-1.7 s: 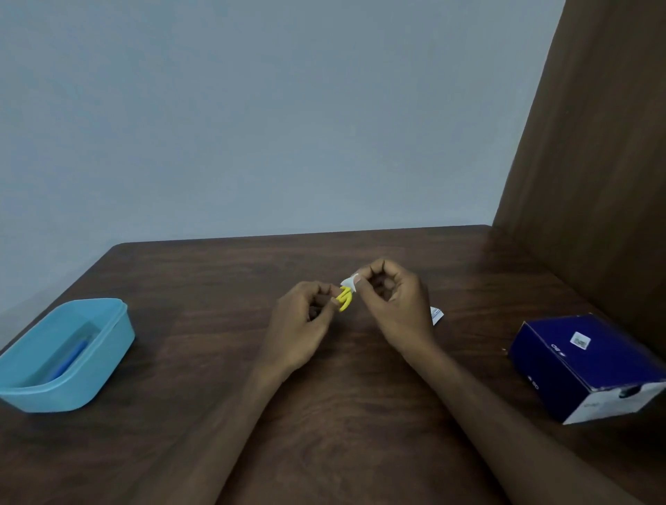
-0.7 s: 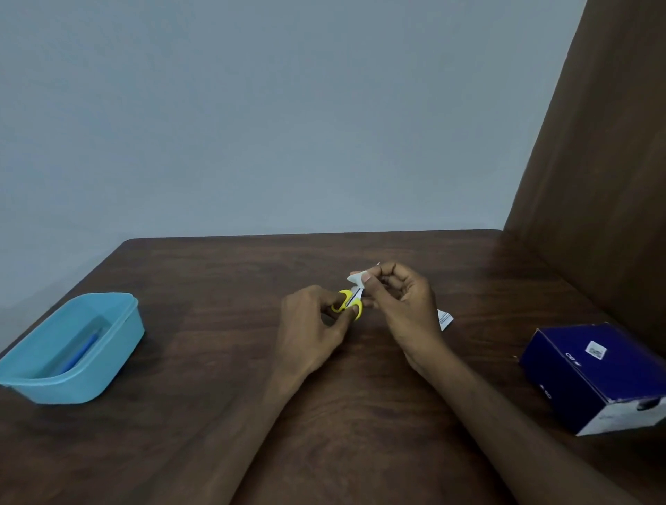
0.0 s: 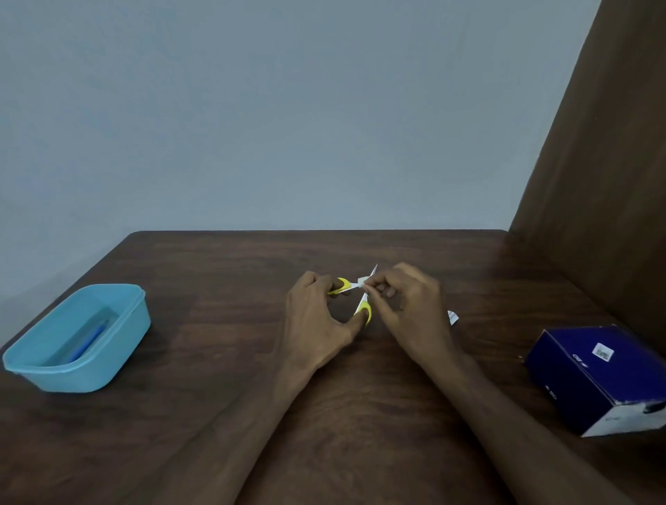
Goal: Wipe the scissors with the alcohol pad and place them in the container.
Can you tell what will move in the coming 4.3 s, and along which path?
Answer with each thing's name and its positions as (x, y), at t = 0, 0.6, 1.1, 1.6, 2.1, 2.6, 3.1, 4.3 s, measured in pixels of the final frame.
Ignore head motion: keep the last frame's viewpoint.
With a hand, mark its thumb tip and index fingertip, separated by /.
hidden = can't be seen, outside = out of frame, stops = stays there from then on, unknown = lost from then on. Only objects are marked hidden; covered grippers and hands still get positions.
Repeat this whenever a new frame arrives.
small yellow-handled scissors: (363, 289) (362, 292) (367, 289) (371, 297) (371, 294) (366, 292) (367, 287) (359, 275)
white alcohol pad: (364, 281) (359, 278) (369, 271) (376, 279) (394, 264) (372, 283) (373, 277) (379, 273)
right hand: (369, 285)/(372, 287) (364, 283)/(366, 281) (378, 273)/(380, 273) (377, 281)/(382, 282) (402, 266)/(406, 268) (375, 292)/(379, 289) (379, 283)/(382, 281) (381, 279)/(385, 283)

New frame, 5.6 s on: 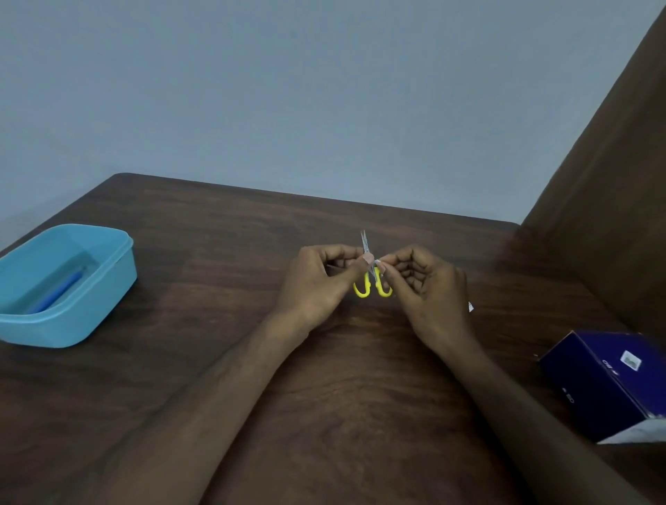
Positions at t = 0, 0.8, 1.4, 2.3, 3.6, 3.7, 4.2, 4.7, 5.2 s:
small yellow-handled scissors: (371, 269) (358, 267) (358, 269) (358, 266) (364, 259) (364, 259) (366, 268) (354, 247) (348, 239)
white alcohol pad: (379, 263) (377, 259) (368, 265) (388, 269) (396, 260) (396, 262) (385, 269) (390, 252) (379, 255)
left hand: (368, 256)/(370, 260) (355, 249)/(353, 263) (357, 250)/(354, 265) (357, 248)/(354, 261) (366, 242)/(355, 265) (366, 242)/(353, 266) (369, 254)/(359, 273) (352, 230)/(350, 250) (344, 225)/(346, 242)
right hand: (384, 267)/(385, 266) (386, 265)/(389, 266) (378, 280)/(380, 283) (397, 266)/(396, 272) (375, 274)/(389, 258) (374, 277)/(386, 256) (382, 272)/(385, 267) (387, 259)/(386, 261) (373, 264)/(374, 268)

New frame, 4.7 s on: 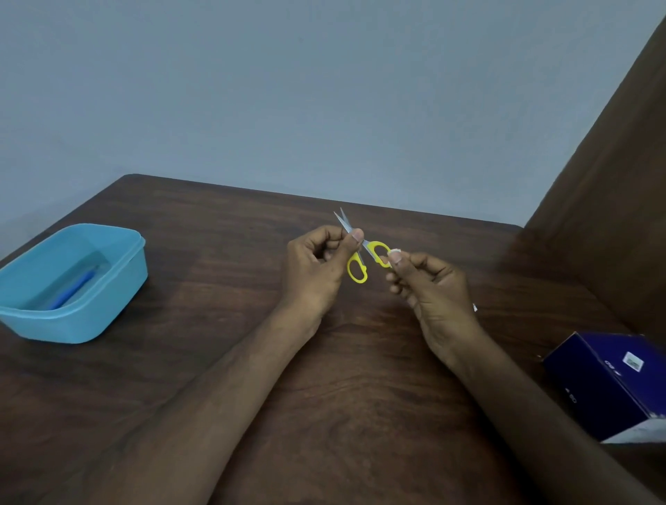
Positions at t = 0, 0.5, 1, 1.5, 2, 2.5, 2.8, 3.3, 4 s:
small yellow-handled scissors: (360, 248) (353, 240) (375, 256) (357, 242) (367, 250) (375, 255) (378, 256) (376, 257) (382, 266)
white alcohol pad: (395, 253) (384, 256) (386, 256) (403, 254) (395, 273) (385, 276) (379, 276) stops
left hand: (358, 231)/(356, 251) (350, 227)/(352, 243) (374, 241)/(369, 261) (349, 230)/(352, 249) (360, 238)/(362, 253) (366, 244)/(364, 261) (372, 247)/(371, 264) (370, 245)/(370, 260) (380, 254)/(372, 272)
right hand: (392, 260)/(391, 262) (378, 265)/(379, 269) (379, 262)/(375, 262) (397, 265)/(401, 275) (389, 283)/(416, 300) (374, 285)/(376, 272) (380, 278)/(375, 268) (377, 282)/(373, 260) (372, 278)/(382, 268)

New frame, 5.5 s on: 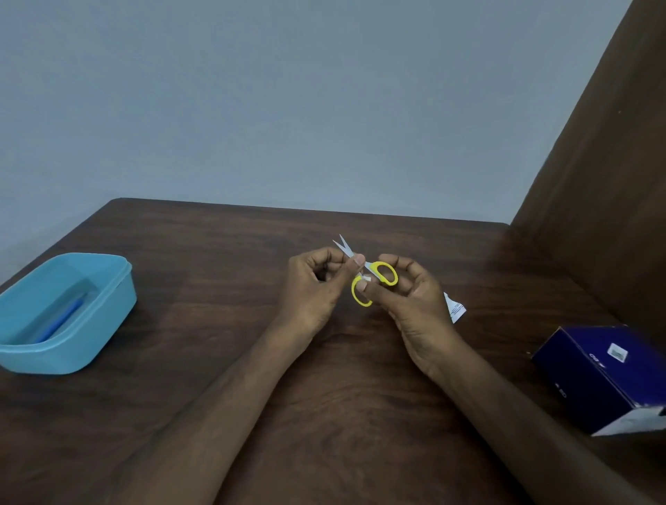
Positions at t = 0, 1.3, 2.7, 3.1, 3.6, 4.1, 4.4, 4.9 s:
small yellow-handled scissors: (363, 269) (362, 263) (367, 272) (368, 272) (373, 273) (360, 273) (357, 270) (325, 278)
white alcohol pad: (366, 280) (391, 258) (376, 265) (388, 249) (392, 253) (389, 256) (408, 257) (382, 267)
left hand: (361, 255)/(356, 276) (358, 263)/(356, 260) (371, 271)/(367, 277) (371, 271)/(359, 246) (378, 278)/(382, 279) (368, 280)/(384, 247) (356, 278)/(369, 241) (325, 288)/(323, 281)
right hand: (360, 286)/(377, 260) (395, 261)/(394, 257) (380, 273)/(387, 279) (385, 260)/(393, 265) (386, 268)/(396, 273) (384, 271)/(400, 276) (401, 270)/(412, 274) (373, 278)/(376, 269)

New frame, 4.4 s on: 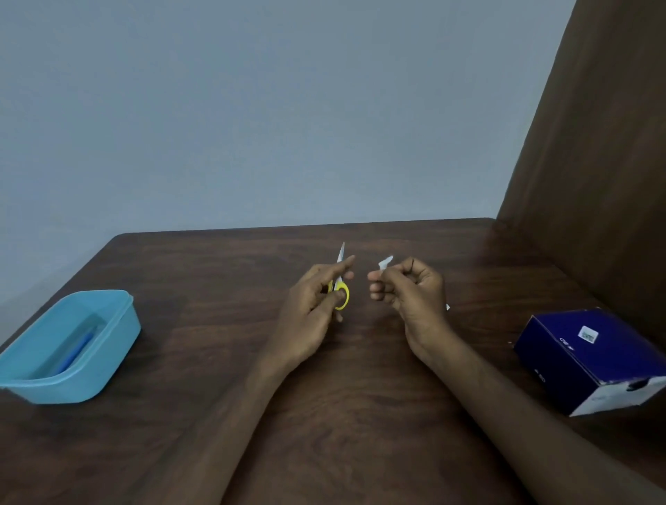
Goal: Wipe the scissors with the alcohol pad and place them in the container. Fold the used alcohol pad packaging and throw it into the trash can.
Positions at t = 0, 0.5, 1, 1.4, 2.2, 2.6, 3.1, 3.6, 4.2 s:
small yellow-handled scissors: (339, 280) (310, 291) (128, 310) (53, 325) hidden hidden hidden hidden hidden
white alcohol pad: (385, 263) (362, 275) (284, 353) (288, 354) (294, 345) (324, 303) (405, 254) (457, 246) (380, 267)
torn white alcohol pad wrapper: (447, 307) (447, 307) (447, 307) (447, 307) (447, 307) (447, 307) (433, 305) (420, 302) (332, 291)
left hand: (339, 288)/(347, 253) (311, 300)/(308, 294) (112, 325)/(111, 321) (24, 329)/(21, 333) (33, 326)/(24, 334) (230, 292)/(228, 286) (395, 296)/(393, 299) (418, 295)/(398, 293) (328, 284)/(327, 289)
right hand: (381, 276)/(390, 279) (354, 286)/(356, 277) (276, 356)/(277, 348) (286, 359)/(289, 357) (293, 353)/(296, 352) (322, 303)/(324, 308) (407, 250)/(405, 261) (459, 240)/(456, 251) (386, 276)/(378, 277)

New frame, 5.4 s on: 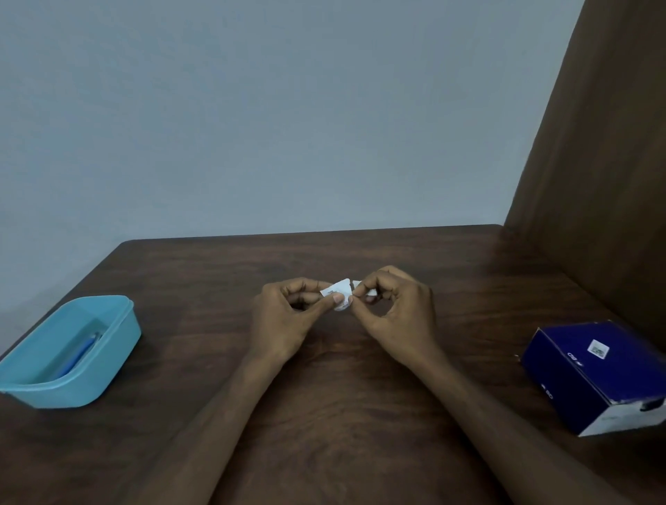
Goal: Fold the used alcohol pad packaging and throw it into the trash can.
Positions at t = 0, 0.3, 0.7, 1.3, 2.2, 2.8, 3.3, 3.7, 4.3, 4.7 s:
white alcohol pad: (363, 287) (366, 286) (368, 287) (368, 297) (365, 289) (355, 287) (350, 297) (354, 297) (347, 309) (350, 303)
left hand: (340, 296)/(334, 287) (339, 294)/(335, 289) (342, 295)/(337, 295) (338, 294)/(338, 288) (324, 286)/(328, 280) stops
right hand: (353, 298)/(359, 299) (355, 297)/(358, 293) (353, 295)/(358, 294) (341, 301)/(354, 303) (368, 289)/(356, 276) (355, 287)/(367, 273) (350, 290)/(359, 277) (353, 289)/(362, 274) (344, 305)/(356, 276) (346, 305)/(359, 278)

